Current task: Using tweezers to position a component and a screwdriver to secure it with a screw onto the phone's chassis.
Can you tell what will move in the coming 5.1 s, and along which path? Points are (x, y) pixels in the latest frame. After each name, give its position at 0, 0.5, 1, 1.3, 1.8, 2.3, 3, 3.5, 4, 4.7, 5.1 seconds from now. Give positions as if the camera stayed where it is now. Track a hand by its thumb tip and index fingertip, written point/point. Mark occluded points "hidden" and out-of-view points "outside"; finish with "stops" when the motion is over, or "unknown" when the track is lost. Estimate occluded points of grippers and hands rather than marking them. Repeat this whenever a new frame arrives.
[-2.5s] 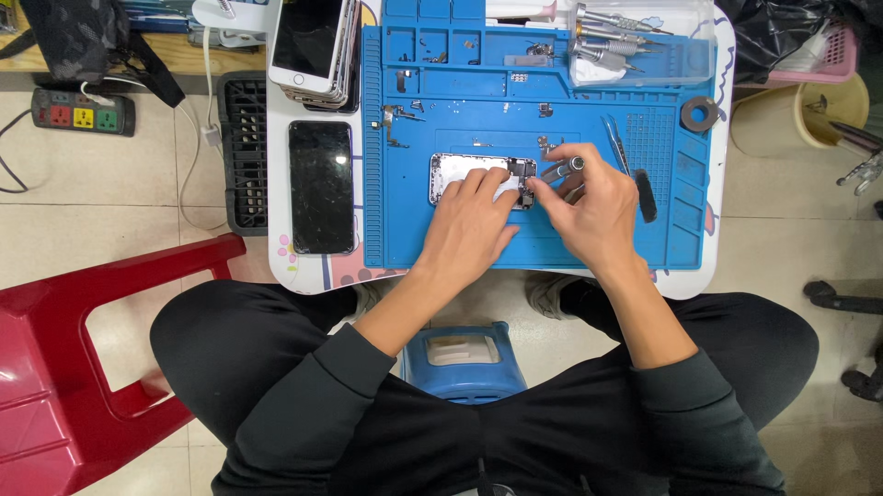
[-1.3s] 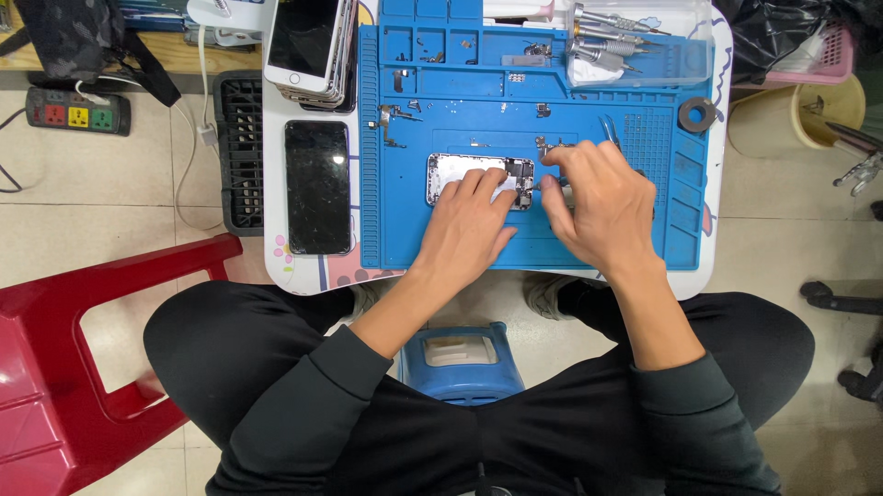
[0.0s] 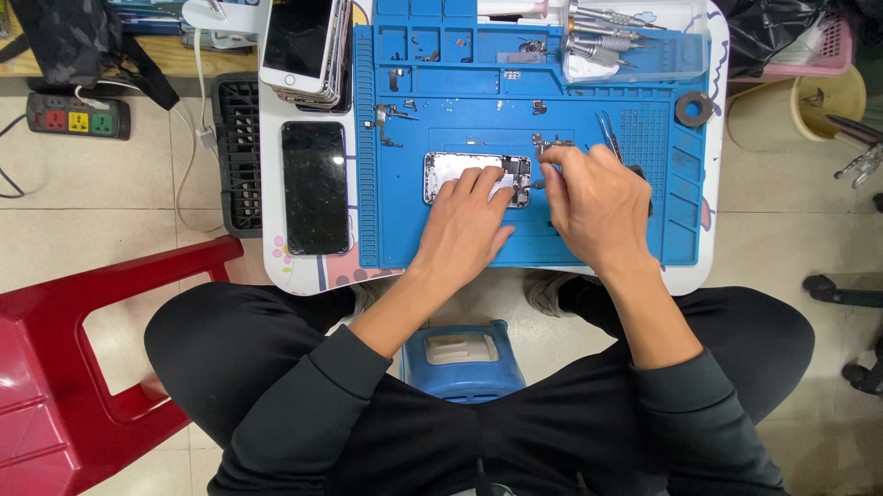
right hand: (552, 166)/(548, 161) (543, 170)/(538, 159) (546, 172)/(540, 162) (545, 174)/(541, 158) (540, 174)/(545, 159) (535, 173)/(542, 164) (541, 182)/(543, 175) (547, 172)/(551, 170) (548, 181)/(553, 178) stops

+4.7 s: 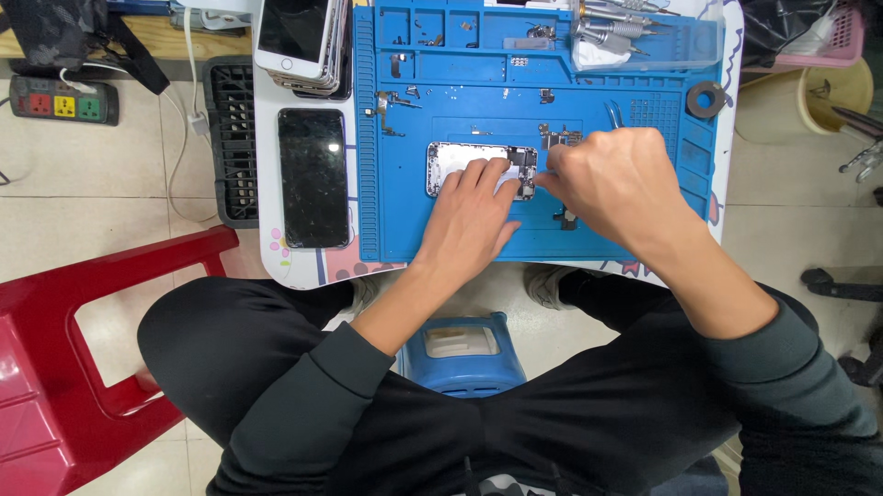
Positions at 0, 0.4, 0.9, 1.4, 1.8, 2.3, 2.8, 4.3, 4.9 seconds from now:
blue precision screwdriver: hidden hidden (568, 162) (713, 118) (737, 142) (704, 143) hidden (694, 158) (694, 158)
left hand: (511, 222)/(513, 186) (511, 223)/(513, 185) (520, 221)/(514, 187) (531, 214)/(527, 183) (533, 211)/(525, 183) (535, 214)/(525, 167) (531, 210)/(512, 163) (522, 208)/(510, 165) (512, 191)/(508, 170)
right hand: (560, 175)/(570, 168) (556, 171)/(563, 168) (565, 156)/(570, 157) (702, 119)/(701, 103) (732, 147)/(734, 134) (698, 158)/(708, 154) (634, 168)/(636, 167) (579, 224)/(579, 206) (580, 228)/(583, 210)

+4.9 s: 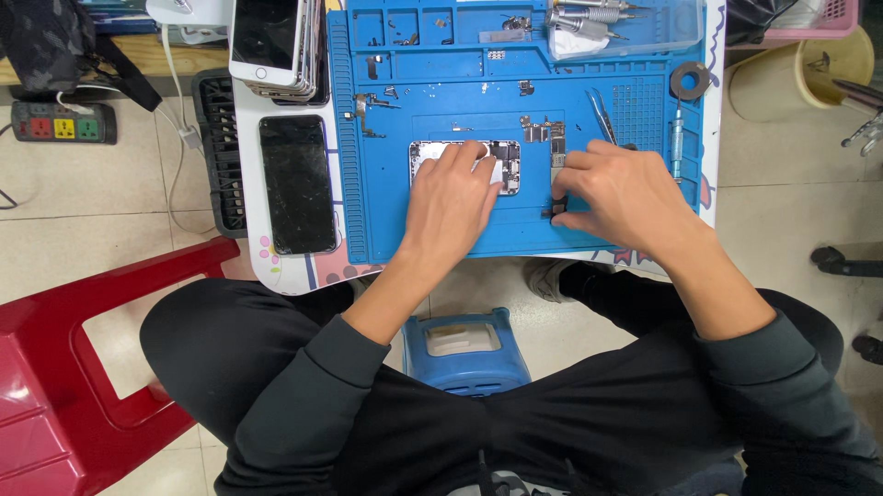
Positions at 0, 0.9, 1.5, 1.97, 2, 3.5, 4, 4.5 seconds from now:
small black phone speaker module: (557, 208) (560, 216) (542, 173) (517, 145) (516, 143) (502, 150) stops
left hand: (496, 185)/(490, 164) (484, 159)/(479, 158) (522, 163)/(528, 174) (503, 151)/(515, 152) (501, 149)/(512, 150) (487, 175)/(488, 164) (489, 176)/(492, 157) (492, 176)/(493, 156)
right hand: (567, 219)/(568, 201) (572, 216)/(573, 216) (550, 173)/(539, 161) (529, 149)/(524, 136) (530, 148)/(524, 136) (520, 153)/(519, 154) (522, 154)/(519, 159) (521, 155)/(521, 162)

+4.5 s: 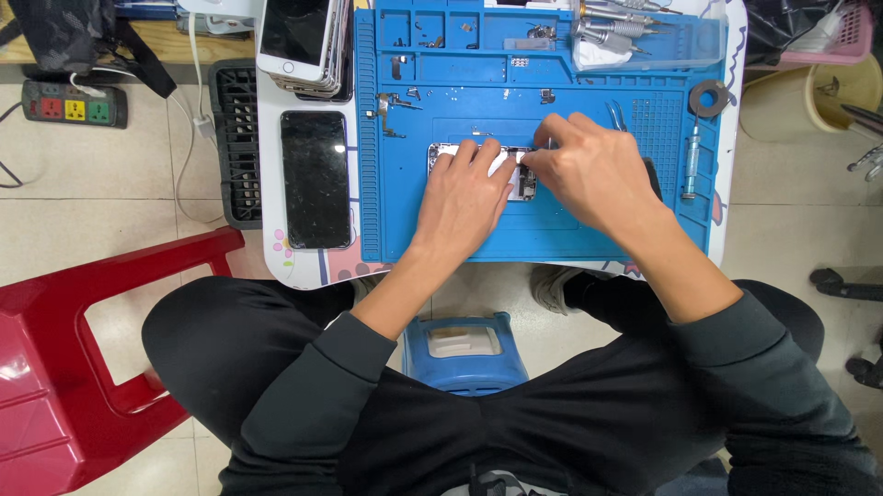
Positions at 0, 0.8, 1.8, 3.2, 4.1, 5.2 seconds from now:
left hand: (509, 182)/(512, 162) (507, 190)/(504, 165) (512, 201)/(518, 163) (517, 201)/(519, 171) (509, 199)/(519, 171) (512, 189)/(526, 163)
right hand: (540, 163)/(540, 170) (535, 164)/(535, 159) (543, 153)/(536, 152) (542, 155)/(537, 150) (543, 154)/(539, 149) (696, 158)/(700, 169)

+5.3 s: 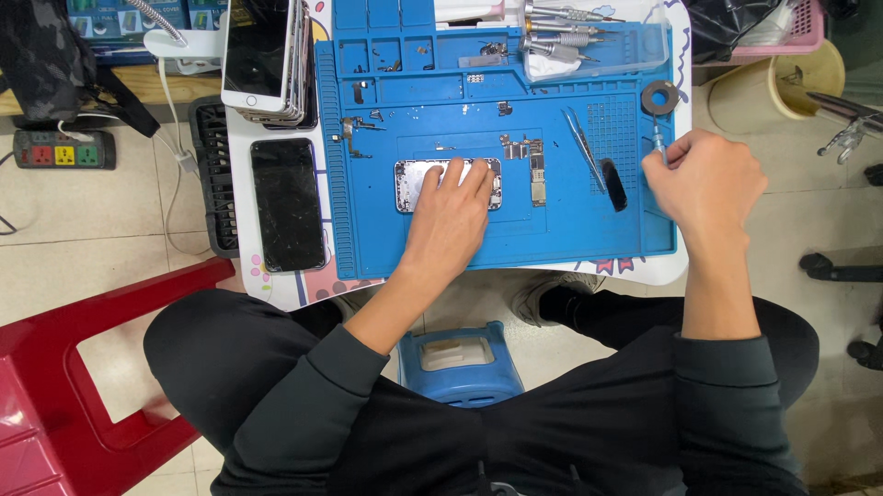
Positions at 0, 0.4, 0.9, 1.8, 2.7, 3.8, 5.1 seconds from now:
blue precision screwdriver: (660, 146) (701, 130) (619, 163) (531, 220) (542, 179) (595, 148) (571, 155)
left hand: (476, 200)/(485, 175) (472, 194)/(482, 180) (474, 199)/(487, 179) (472, 189)/(494, 152) (503, 176)/(511, 171) (501, 171)/(499, 166) (497, 175)/(493, 176)
right hand: (659, 158)/(667, 166) (691, 130)/(691, 124) (592, 162)/(582, 171) (539, 225)/(529, 215) (507, 179)/(512, 175) (596, 118)/(552, 147) (544, 153)/(537, 160)

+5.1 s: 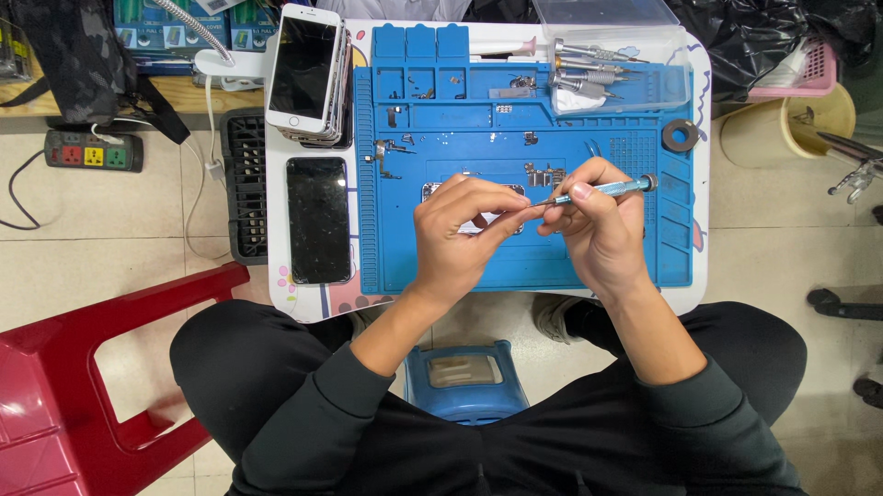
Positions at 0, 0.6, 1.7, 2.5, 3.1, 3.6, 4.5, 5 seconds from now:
blue precision screwdriver: (602, 190) (596, 190) (580, 192) (548, 200) (540, 197) (541, 196) (533, 199) (532, 195)
left hand: (533, 207)/(531, 208) (536, 212)/(532, 210) (503, 256)/(506, 205) (505, 245)/(505, 203) (500, 234)/(504, 204) stops
right hand: (576, 186)/(567, 192) (578, 187)/(566, 194) (545, 184)/(551, 191) (519, 197)/(527, 205) (515, 198)/(522, 204) (517, 198)/(523, 204) (507, 200)/(517, 205) (509, 196)/(537, 186)

